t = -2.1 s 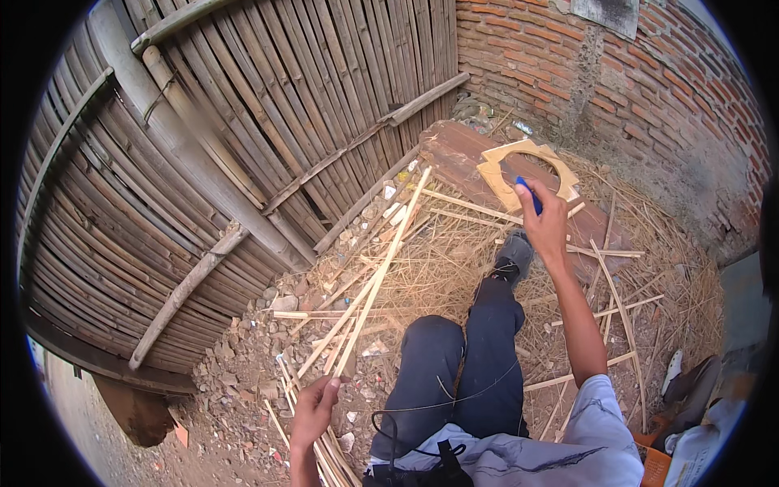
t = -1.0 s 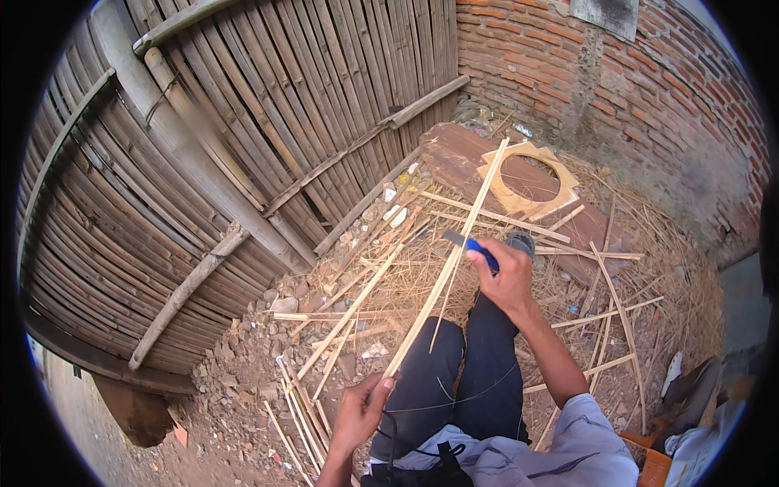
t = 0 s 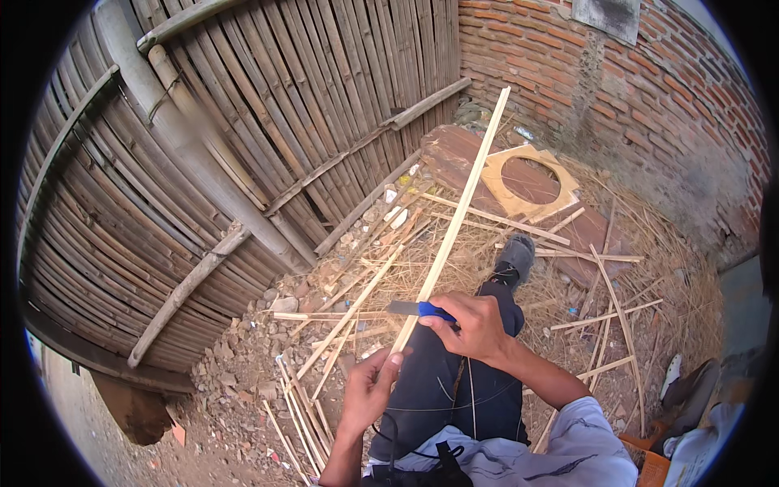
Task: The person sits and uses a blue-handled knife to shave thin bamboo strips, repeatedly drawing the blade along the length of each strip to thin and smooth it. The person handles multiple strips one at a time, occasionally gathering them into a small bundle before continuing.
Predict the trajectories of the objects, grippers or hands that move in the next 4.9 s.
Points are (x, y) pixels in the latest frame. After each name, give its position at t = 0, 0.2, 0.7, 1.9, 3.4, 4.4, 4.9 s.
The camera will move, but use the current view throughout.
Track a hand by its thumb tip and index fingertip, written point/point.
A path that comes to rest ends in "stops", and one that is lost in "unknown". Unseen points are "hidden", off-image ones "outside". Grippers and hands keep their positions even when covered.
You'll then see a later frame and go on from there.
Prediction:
blue-handled knife: (424, 309) (426, 313) (426, 318) (427, 298) (495, 231) (445, 306) (470, 287)
long flat bamboo strip: (456, 222) (461, 223) (454, 215) (408, 233) (289, 252) (275, 198) (407, 157)
left hand: (399, 356)/(408, 351) (400, 359)/(408, 352) (400, 356)/(401, 347) (373, 356)/(379, 352) (313, 373)/(321, 376) (381, 277)/(387, 256) (451, 336)/(456, 327)
right hand: (422, 320)/(433, 305) (424, 325)/(435, 310) (425, 328)/(437, 312) (425, 307)/(433, 294) (483, 237)/(487, 230) (433, 324)/(439, 308) (438, 293)/(440, 284)

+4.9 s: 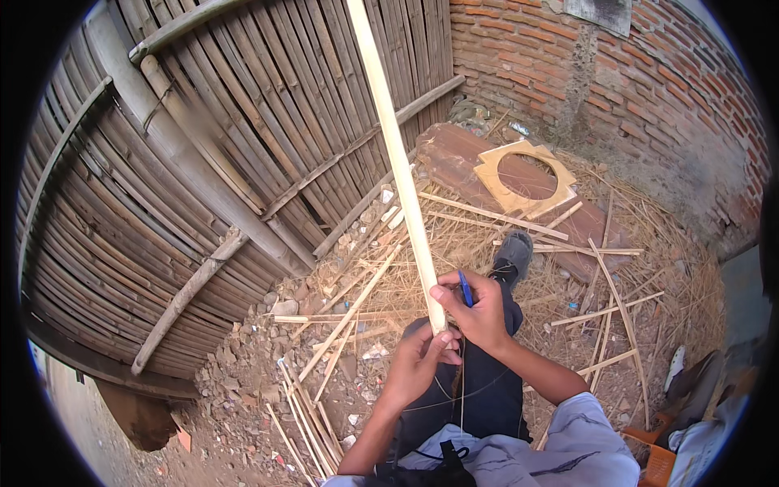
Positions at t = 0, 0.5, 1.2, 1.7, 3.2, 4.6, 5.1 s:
blue-handled knife: (465, 286) (467, 299) (443, 320) (469, 281) (508, 254) (433, 326) (429, 327)
long flat bamboo strip: (398, 158) (444, 165) (431, 178) (489, 169) (467, 181) (449, 184) (463, 197)
left hand: (448, 335)/(453, 326) (419, 336)/(427, 353) (442, 339)/(431, 345) (435, 330)/(423, 322) (412, 352)/(404, 351) (404, 345)/(398, 347) (415, 346)/(402, 342)
right hand: (433, 293)/(435, 284) (440, 312)/(437, 283) (440, 335)/(432, 290) (439, 295)/(445, 282) (497, 265)/(502, 257) (428, 338)/(436, 319) (426, 337)/(433, 319)

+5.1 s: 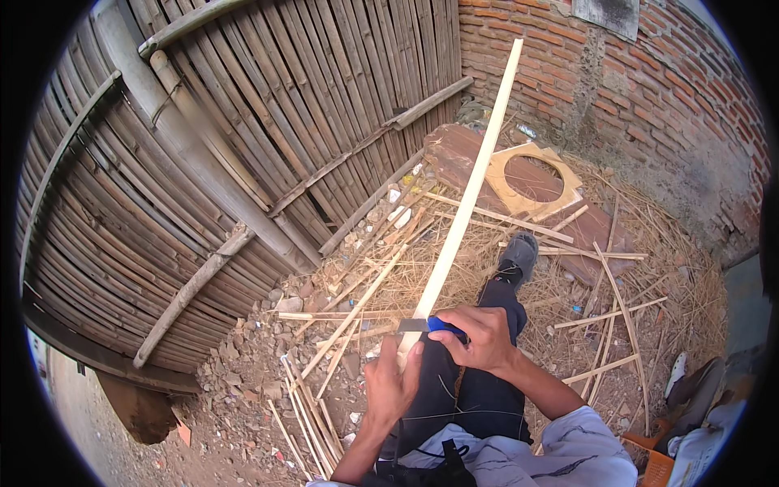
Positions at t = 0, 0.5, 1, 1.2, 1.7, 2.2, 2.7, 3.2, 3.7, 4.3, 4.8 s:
blue-handled knife: (433, 325) (433, 310) (481, 277) (470, 279) (469, 281) (445, 320) (461, 294) (443, 315) (454, 292) (444, 328) (434, 328)
long flat bamboo strip: (470, 197) (463, 200) (453, 206) (497, 205) (505, 183) (472, 177) (475, 190) (478, 190) (474, 197) (445, 189) (467, 190)
left hand: (420, 344)/(407, 340) (411, 347)/(398, 344) (397, 359)/(389, 355) (417, 357)/(404, 351) (430, 329)/(419, 326) (452, 334)/(430, 322) (440, 337)/(426, 333) (432, 332)/(422, 334) (417, 340)/(413, 341) (423, 347)/(420, 349) (429, 338)/(423, 349)
right hand: (430, 336)/(438, 318) (433, 316)/(443, 303) (462, 284)/(461, 261) (442, 293)/(438, 276) (452, 289)/(454, 277) (443, 329)/(451, 310) (455, 306)/(464, 290) (441, 324)/(450, 308) (450, 298)/(458, 286) (442, 333)/(449, 317) (435, 336)/(440, 320)

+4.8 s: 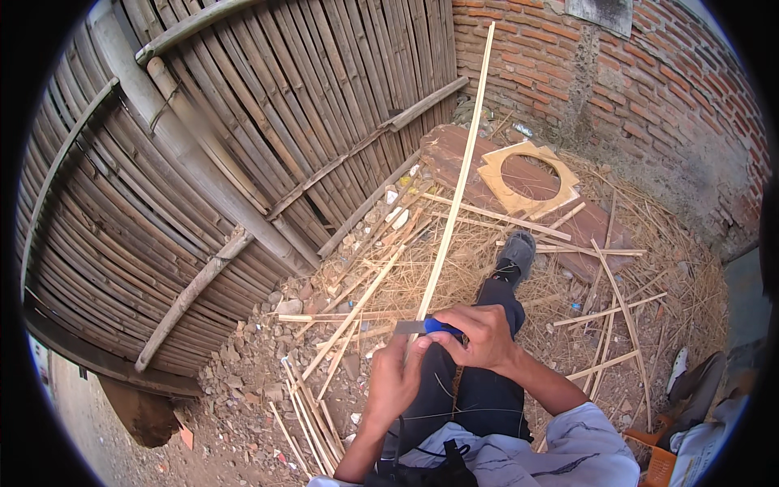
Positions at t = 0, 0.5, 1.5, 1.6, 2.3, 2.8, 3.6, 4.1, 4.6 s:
blue-handled knife: (430, 326) (543, 209) (512, 233) (529, 217) (444, 318) (503, 240) (523, 175) (559, 165) (497, 258)
long flat bamboo strip: (460, 189) (491, 244) (488, 240) (493, 246) (489, 190) (493, 230) (450, 267) (306, 268) (500, 208)
left hand: (425, 337)/(420, 348) (414, 369)/(408, 371) (410, 366)/(406, 367) (407, 372)/(403, 372) (422, 338)/(428, 347) (407, 367)/(409, 372) (357, 383)/(361, 393) (302, 371)/(308, 383) (404, 347)/(393, 352)
right hand: (431, 335)/(435, 318) (528, 215)/(528, 217) (505, 237)/(510, 237) (520, 225)/(523, 226) (440, 328)/(449, 312) (490, 254)/(498, 249) (522, 175)/(527, 173) (545, 162)/(548, 165) (467, 262)/(462, 249)

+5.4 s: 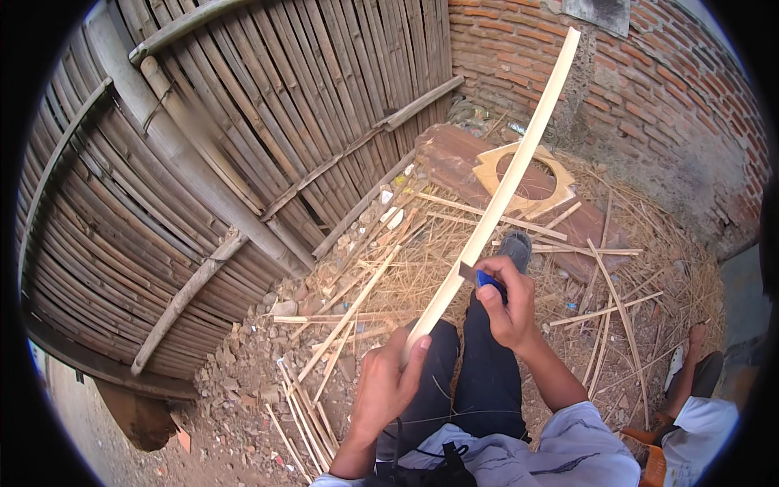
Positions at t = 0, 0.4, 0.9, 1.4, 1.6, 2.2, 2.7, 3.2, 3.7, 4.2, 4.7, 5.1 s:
blue-handled knife: (482, 279) (445, 325) (437, 327) (440, 314) (518, 197) (446, 288) (428, 328) (426, 327) (547, 169) (437, 306) (421, 330) (424, 330)
long flat bamboo strip: (505, 195) (494, 186) (470, 183) (473, 198) (479, 254) (432, 197) (461, 180) (466, 194) (454, 271) (453, 220) (457, 198) (464, 198)
left hand: (425, 338)/(407, 357) (438, 338)/(425, 332) (437, 334)/(430, 343) (420, 345)/(413, 361) (403, 380)/(394, 392) (388, 346)/(388, 356) (417, 336)/(420, 358) (411, 343)/(408, 354) (372, 388)/(365, 394) (398, 357)/(383, 364) (418, 341)/(402, 335) (413, 342)/(402, 343)
right hand: (470, 288)/(474, 277) (441, 335)/(451, 314) (437, 337)/(443, 316) (441, 319)/(452, 302) (514, 204)/(519, 201) (445, 294)/(453, 281) (426, 338)/(435, 319) (430, 330)/(439, 312) (541, 169)/(545, 169) (435, 312)/(444, 298) (420, 338)/(426, 322) (422, 337)/(431, 319)

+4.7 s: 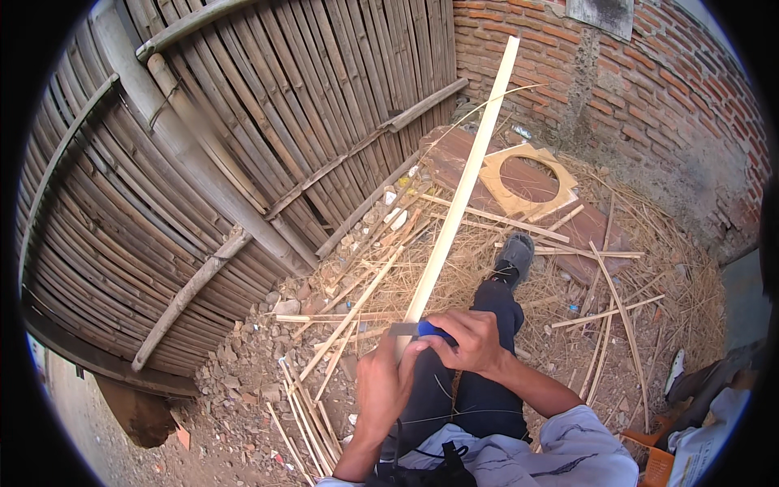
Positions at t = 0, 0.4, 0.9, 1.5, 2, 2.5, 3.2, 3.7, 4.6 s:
blue-handled knife: (425, 329) (427, 328) (455, 276) (535, 139) (469, 235) (484, 272) (486, 278) (451, 326) (476, 277)
long flat bamboo strip: (461, 198) (468, 199) (455, 243) (309, 328) (289, 178) (510, 183) (515, 202) (499, 182) (488, 226)
left hand: (421, 340)/(405, 334) (417, 341)/(405, 342) (399, 369)/(386, 380) (301, 403)/(299, 414) (337, 330)/(346, 342) (434, 333)/(431, 339) (437, 339)/(428, 344) (438, 335)/(431, 334) (404, 358)/(397, 362)
right hand: (423, 336)/(430, 321) (425, 335)/(434, 318) (454, 280)/(464, 270) (533, 139)/(541, 144) (457, 239)/(452, 230) (452, 288)/(448, 272) (458, 296)/(455, 279) (446, 336)/(458, 316) (476, 281)/(485, 267)

